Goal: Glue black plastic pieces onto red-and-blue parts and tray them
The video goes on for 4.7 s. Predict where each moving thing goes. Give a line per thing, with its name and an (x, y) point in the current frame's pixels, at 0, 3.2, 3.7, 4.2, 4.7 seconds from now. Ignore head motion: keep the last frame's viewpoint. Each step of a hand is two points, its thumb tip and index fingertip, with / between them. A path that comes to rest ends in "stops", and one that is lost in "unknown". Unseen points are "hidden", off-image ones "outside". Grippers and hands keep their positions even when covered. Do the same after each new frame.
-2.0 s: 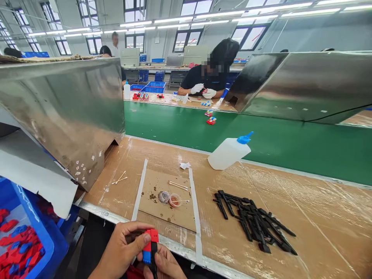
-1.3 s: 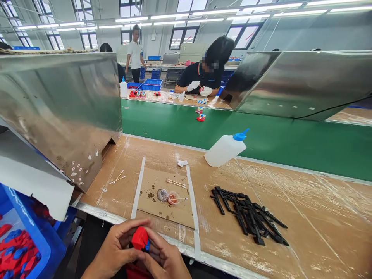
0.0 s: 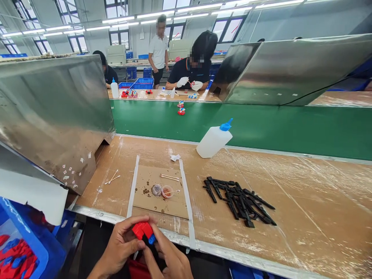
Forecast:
black plastic piece: hidden (241, 210) (210, 190) (145, 218) (150, 228)
right hand: (148, 246)/(148, 221) (232, 202)/(229, 199) (212, 201)/(206, 199) (170, 220)/(169, 220) (168, 191)/(165, 190)

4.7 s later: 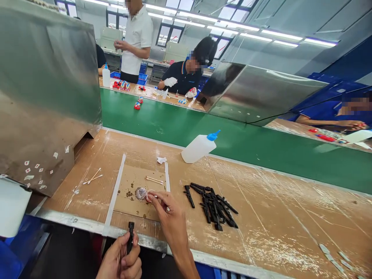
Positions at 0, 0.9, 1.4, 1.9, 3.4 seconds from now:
cotton swab glue applicator: (159, 203) (159, 223) (146, 232) stops
left hand: (129, 233)/(136, 246) (130, 233)/(131, 251) stops
right hand: (153, 196)/(150, 194) (159, 223)/(161, 221) (147, 232)/(146, 232) (146, 234)/(145, 232) (149, 232)/(149, 230)

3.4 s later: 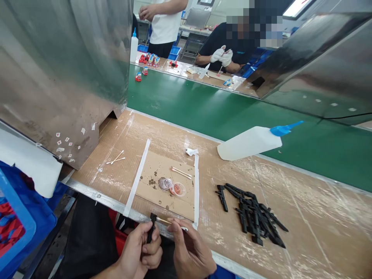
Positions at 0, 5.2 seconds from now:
cotton swab glue applicator: (171, 224) (189, 189)
left hand: (151, 221)/(153, 239) (140, 222)/(142, 205)

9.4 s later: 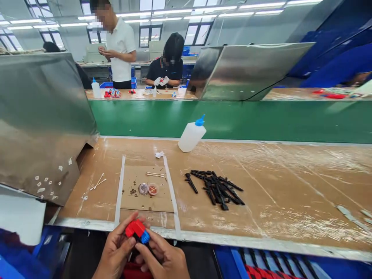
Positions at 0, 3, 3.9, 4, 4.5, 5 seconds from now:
cotton swab glue applicator: (157, 188) (157, 188) (161, 187) (163, 188) (162, 204) (151, 216)
left hand: (134, 235)/(135, 212) (139, 223)/(143, 221) (135, 218)/(143, 229) stops

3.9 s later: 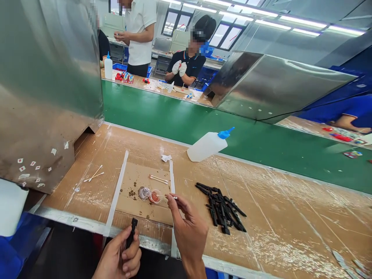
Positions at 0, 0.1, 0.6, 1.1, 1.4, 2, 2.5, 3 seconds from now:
cotton swab glue applicator: (167, 196) (168, 197) (166, 218) (150, 227) (149, 227) stops
right hand: (170, 200)/(170, 196) (171, 200)/(171, 197) (170, 218)/(172, 218) (153, 229)/(154, 228) (151, 229)/(152, 227) (150, 231)/(151, 227) stops

